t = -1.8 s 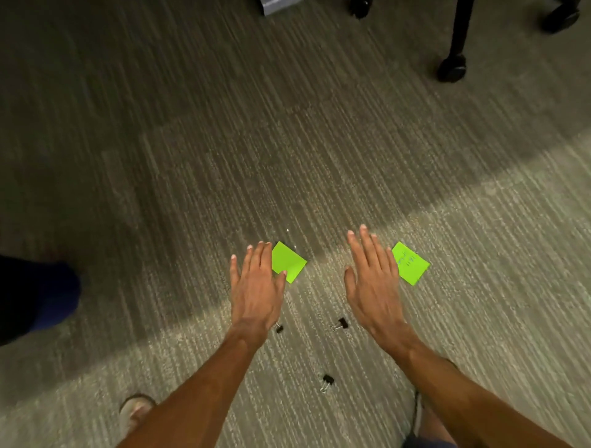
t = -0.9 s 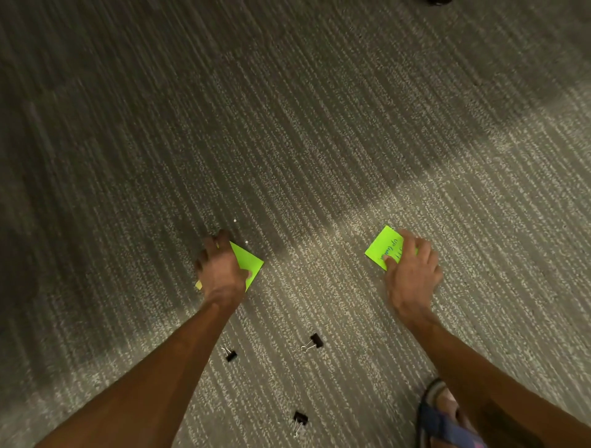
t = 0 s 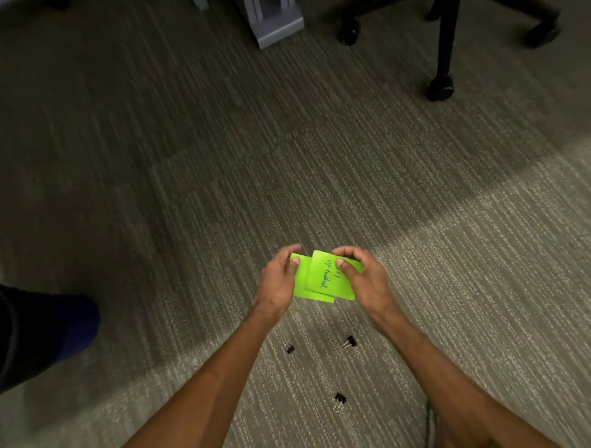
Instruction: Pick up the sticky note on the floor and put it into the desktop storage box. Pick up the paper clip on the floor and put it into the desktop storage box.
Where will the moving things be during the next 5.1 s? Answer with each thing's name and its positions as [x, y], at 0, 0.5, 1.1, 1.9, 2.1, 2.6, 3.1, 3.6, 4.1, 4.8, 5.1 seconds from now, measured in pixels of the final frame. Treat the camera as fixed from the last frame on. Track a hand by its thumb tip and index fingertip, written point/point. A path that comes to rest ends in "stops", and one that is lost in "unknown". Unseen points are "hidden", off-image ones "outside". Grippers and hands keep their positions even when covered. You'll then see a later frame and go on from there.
green sticky note pad with writing: [332, 275] [237, 217] hidden hidden hidden hidden hidden hidden hidden hidden hidden
left hand: [297, 259]/[303, 248] [206, 198]/[198, 166] unknown
right hand: [341, 262]/[335, 254] [243, 182]/[255, 158] unknown

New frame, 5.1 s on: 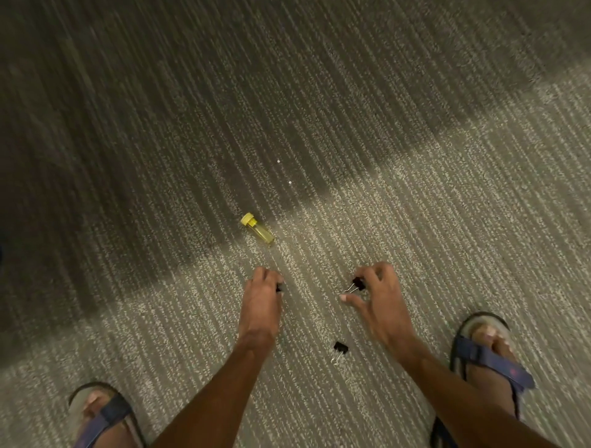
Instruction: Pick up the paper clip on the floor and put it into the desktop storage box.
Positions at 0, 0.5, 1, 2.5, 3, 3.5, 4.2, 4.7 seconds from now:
small black binder clip: [279, 289] [274, 298] [280, 313] hidden hidden hidden hidden hidden
black binder clip: [341, 349] [341, 349] [330, 343] hidden hidden hidden hidden hidden
left hand: [278, 292]/[280, 276] [278, 296]/[281, 293] [285, 314]/[291, 303] unknown
right hand: [340, 298]/[350, 276] [349, 335]/[340, 338] [321, 348]/[323, 336] unknown

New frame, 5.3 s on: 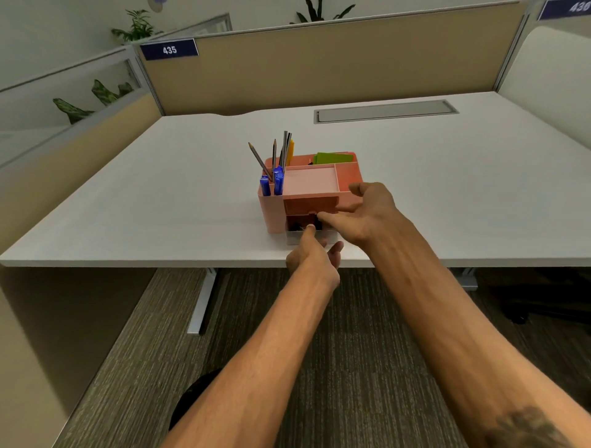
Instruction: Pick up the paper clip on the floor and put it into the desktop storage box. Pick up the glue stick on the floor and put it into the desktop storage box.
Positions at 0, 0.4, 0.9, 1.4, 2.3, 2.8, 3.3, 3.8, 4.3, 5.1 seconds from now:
yellow glue stick: hidden hidden hidden outside outside outside outside [467, 350] [399, 145] [362, 152]
translucent storage box drawer: [308, 231] [312, 225] [318, 222] stops
left hand: [317, 225]/[320, 240] [318, 234]/[322, 232] [371, 295]/[377, 287] outside/[434, 443] outside outside outside [402, 338]/[378, 280] [282, 157]/[264, 97] [298, 169]/[274, 130]
right hand: [340, 191]/[340, 197] [416, 307]/[407, 299] [437, 396]/[429, 384] outside/[486, 447] outside outside outside [439, 353]/[454, 314] [387, 154]/[397, 121] [352, 158]/[356, 150]

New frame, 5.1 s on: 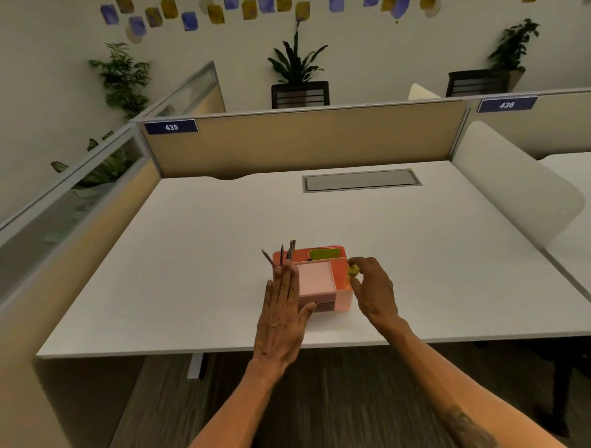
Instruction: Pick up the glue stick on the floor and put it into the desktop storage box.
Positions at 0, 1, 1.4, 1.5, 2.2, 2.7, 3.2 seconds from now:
green sticky note pad with writing: [325, 253] [325, 253] [317, 241] [312, 230] [284, 165] [280, 156] [281, 158]
yellow glue stick: [353, 272] [339, 274] [330, 265] [324, 253] [291, 181] [287, 169] [287, 172]
pink desktop storage box: [313, 279] [311, 282] [303, 272] [299, 261] [277, 195] [276, 184] [276, 186]
translucent storage box drawer: [321, 307] [321, 307] [308, 294] [303, 282] [275, 204] [273, 189] [273, 190]
left hand: [311, 301]/[291, 267] [305, 296]/[270, 278] [297, 281]/[269, 265] [293, 270]/[265, 255] [257, 197]/[246, 183] [258, 185]/[248, 175] [259, 186]/[247, 177]
right hand: [346, 275]/[348, 265] [349, 273]/[341, 270] [338, 259]/[331, 255] [333, 249]/[326, 246] [297, 177]/[293, 177] [293, 166]/[289, 167] [292, 169]/[290, 171]

